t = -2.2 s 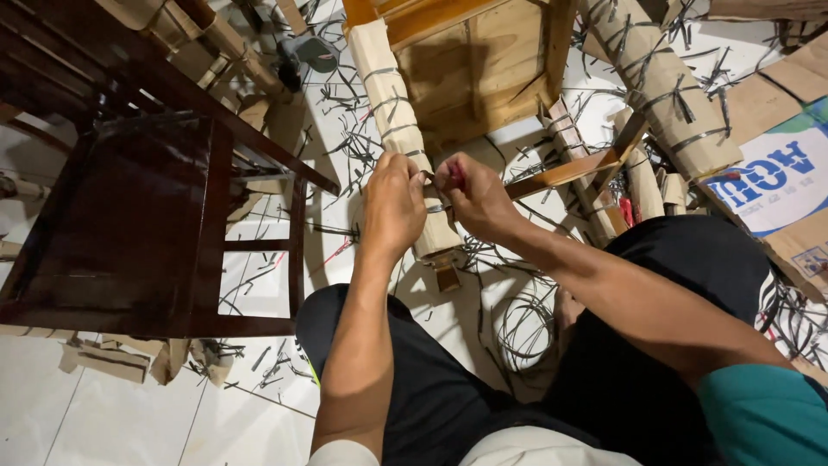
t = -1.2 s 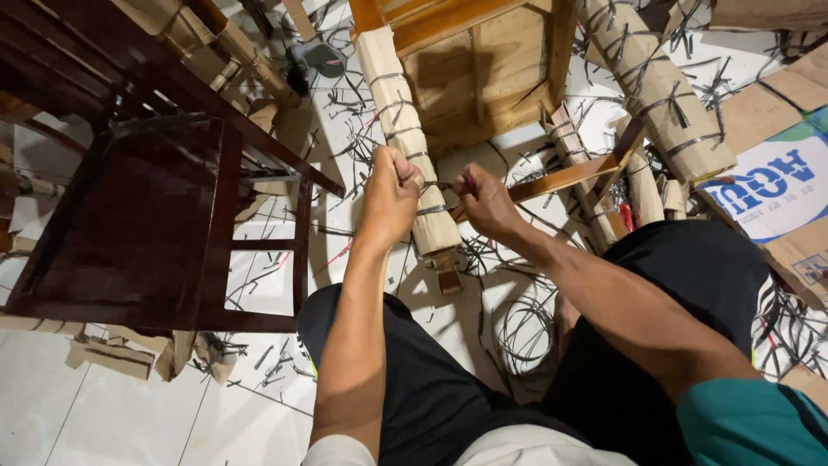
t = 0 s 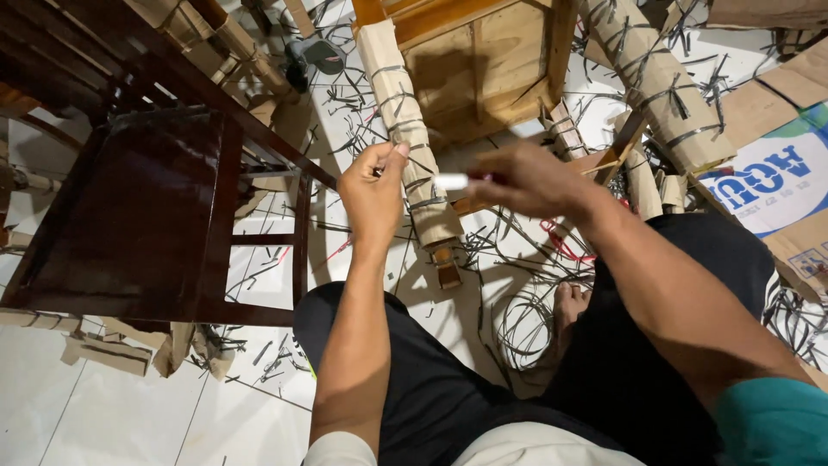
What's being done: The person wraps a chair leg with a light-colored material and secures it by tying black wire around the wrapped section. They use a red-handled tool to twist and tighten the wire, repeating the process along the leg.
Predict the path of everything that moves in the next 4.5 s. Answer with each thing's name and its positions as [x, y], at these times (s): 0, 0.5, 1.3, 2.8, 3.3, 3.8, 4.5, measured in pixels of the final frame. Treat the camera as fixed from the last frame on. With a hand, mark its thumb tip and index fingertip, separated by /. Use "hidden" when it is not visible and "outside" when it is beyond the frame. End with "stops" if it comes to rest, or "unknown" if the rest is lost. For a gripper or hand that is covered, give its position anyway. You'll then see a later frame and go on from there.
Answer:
orange wooden chair with wrapped legs: [476, 57] [476, 57] [476, 57] [475, 56] [452, 46] [442, 50] [442, 50]
red-handled knife with red cord: [476, 180] [441, 162] [584, 112] [819, 99] [699, 152] [664, 149] [803, 45]
long black tying strap: [414, 160] [433, 165] [504, 141] [752, 142] [650, 172] [608, 172] [755, 14]
left hand: [403, 147]/[405, 151] [445, 159]/[445, 170] [455, 167]/[459, 166] [460, 209]/[455, 186] [386, 211]/[388, 194] [430, 186]/[421, 171] [524, 100]/[527, 100]
right hand: [466, 196]/[464, 189] [443, 187]/[440, 176] [563, 127]/[550, 119] [781, 119]/[764, 121] [669, 146]/[659, 153] [620, 158]/[610, 156] [765, 45]/[764, 36]

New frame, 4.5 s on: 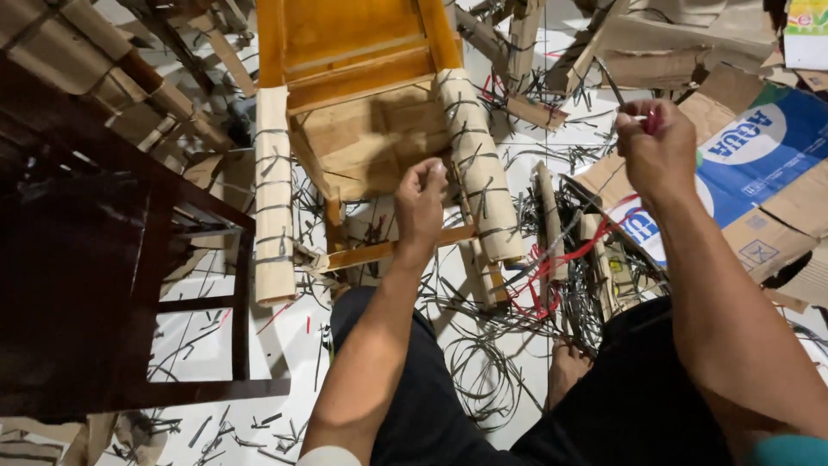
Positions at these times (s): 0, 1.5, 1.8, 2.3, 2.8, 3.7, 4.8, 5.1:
red-handled knife with red cord: [651, 120] [505, 151] [536, 111] [560, 82] [567, 58] [556, 77] [502, 98] [504, 92]
long black tying strap: [613, 96] [483, 167] [499, 122] [498, 97] [506, 85] [498, 92] [446, 82] [469, 95]
left hand: [438, 166]/[443, 164] [456, 162]/[466, 171] [411, 130]/[429, 150] [438, 71]/[449, 93] [464, 104]/[467, 97] [463, 88]/[468, 98] [462, 109]/[462, 103] [458, 104]/[459, 104]
right hand: [624, 120]/[623, 112] [499, 164]/[501, 174] [517, 114]/[519, 127] [534, 82]/[529, 94] [538, 56]/[535, 71] [536, 81]/[529, 96] [482, 109]/[482, 111] [486, 98]/[478, 89]

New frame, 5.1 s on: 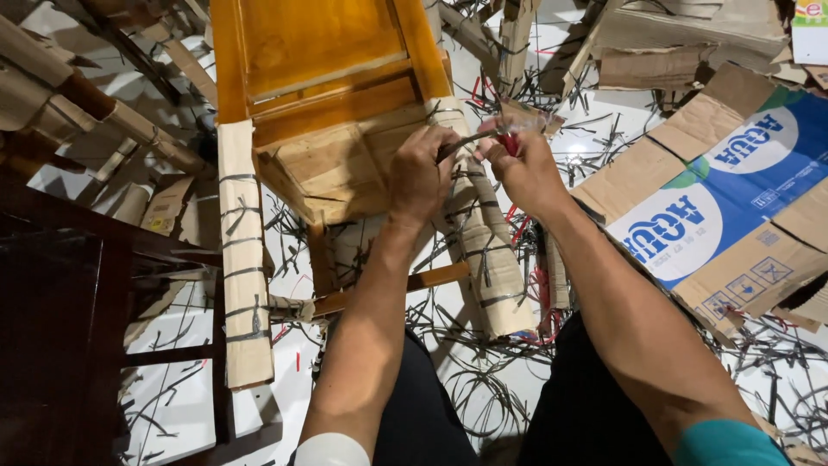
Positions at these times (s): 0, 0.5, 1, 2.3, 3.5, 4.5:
left hand: [453, 145]/[455, 145] [459, 145]/[458, 148] [439, 167]/[435, 170] [457, 125]/[462, 134] [461, 145]/[461, 134] [457, 137]/[458, 147]
right hand: [488, 148]/[478, 137] [478, 149]/[474, 150] [496, 145]/[492, 156] [495, 142]/[489, 149] [471, 143]/[478, 143] [478, 136]/[480, 142]

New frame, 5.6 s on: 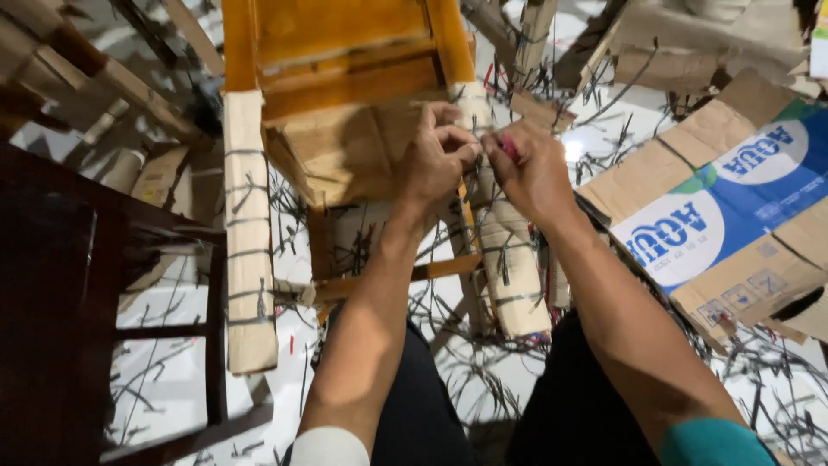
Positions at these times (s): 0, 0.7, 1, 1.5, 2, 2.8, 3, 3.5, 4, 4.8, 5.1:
red-handled knife with red cord: [508, 148] [518, 143] [516, 142] [543, 140] [577, 133] [517, 170] [504, 164] [519, 141] [595, 171] [572, 290] [505, 302]
long black tying strap: [481, 140] [481, 149] [483, 148] [497, 147] [518, 144] [441, 107] [462, 115] [501, 151] [521, 168] [525, 300] [484, 286]
left hand: [477, 151]/[459, 114] [472, 150]/[480, 142] [480, 150]/[485, 150] [471, 124]/[478, 142] [489, 156]/[481, 139] [463, 127]/[467, 137] [475, 129]/[476, 137] [502, 149]/[506, 149] [479, 181]/[482, 180] [495, 323]/[488, 319] [239, 280]/[239, 275]
right hand: [487, 150]/[497, 157] [493, 155]/[488, 160] [491, 147]/[487, 154] [521, 140]/[514, 157] [552, 122]/[543, 152] [500, 179]/[509, 169] [488, 175]/[505, 172] [508, 156]/[515, 144] [558, 169]/[549, 172] [545, 291]/[562, 298] [499, 297]/[502, 294]

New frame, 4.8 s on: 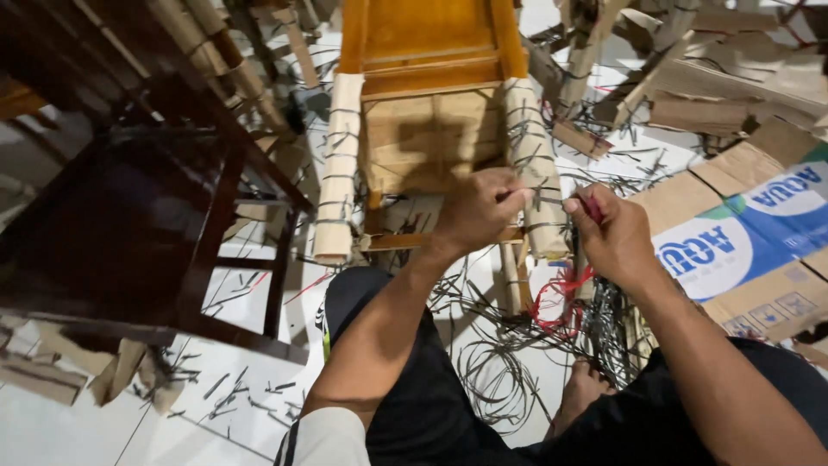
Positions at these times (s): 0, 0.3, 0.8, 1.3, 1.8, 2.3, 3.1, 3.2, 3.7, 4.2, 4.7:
orange wooden chair with wrapped legs: [433, 116] [433, 115] [438, 115] [479, 116] [474, 116] [474, 106] stops
red-handled knife with red cord: [589, 206] [533, 228] [542, 229] [679, 177] [549, 160] [483, 139] [466, 142] [461, 134] [459, 104] [438, 103] [450, 115]
long black tying strap: [550, 199] [518, 213] [519, 198] [521, 182] [522, 164] [463, 148] [391, 155] [387, 152] [429, 128] stops
left hand: [526, 198]/[521, 199] [341, 169]/[339, 168] [344, 191]/[347, 196] [447, 212]/[446, 224] [457, 214]/[439, 238] [402, 187]/[405, 185] [393, 162]/[397, 162] [370, 148]/[377, 152] [415, 125]/[417, 124] [424, 136]/[422, 137] [419, 125]/[422, 131]
right hand: [567, 206]/[580, 214] [529, 225]/[532, 221] [541, 215]/[552, 221] [681, 180]/[692, 183] [521, 165]/[545, 182] [476, 146]/[473, 156] [448, 153]/[455, 163] [452, 145]/[459, 154] [435, 109]/[440, 118] [419, 114]/[427, 124] [440, 134]/[448, 133]

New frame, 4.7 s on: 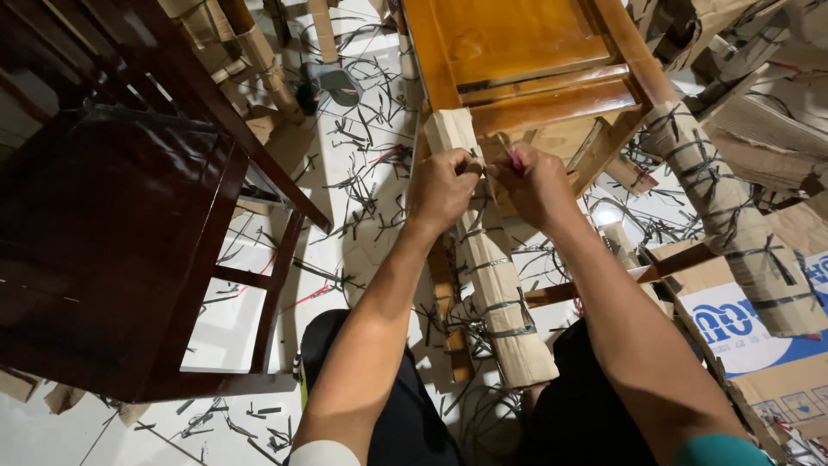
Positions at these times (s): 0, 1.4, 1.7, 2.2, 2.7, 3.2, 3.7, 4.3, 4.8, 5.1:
red-handled knife with red cord: [514, 159] [501, 169] [502, 164] [498, 166] [452, 165] [492, 160] [491, 162] [455, 167] [492, 167] [505, 165]
long black tying strap: [485, 168] [474, 175] [475, 181] [470, 192] [443, 185] [465, 182] [462, 174] [448, 190] [471, 179] [475, 166]
left hand: [477, 172]/[478, 178] [460, 185]/[468, 177] [478, 194]/[469, 185] [449, 199]/[450, 195] [447, 193]/[448, 198] [444, 193]/[441, 199] [448, 182]/[454, 192] [442, 183]/[451, 195] [451, 175]/[454, 182] [462, 175]/[471, 182]
right hand: [496, 180]/[507, 180] [479, 183]/[481, 183] [482, 180]/[484, 180] [484, 177]/[498, 180] [450, 181]/[456, 183] [483, 170]/[496, 173] [475, 170]/[486, 172] [444, 183]/[453, 178] [480, 171]/[492, 173] [487, 174]/[497, 181]

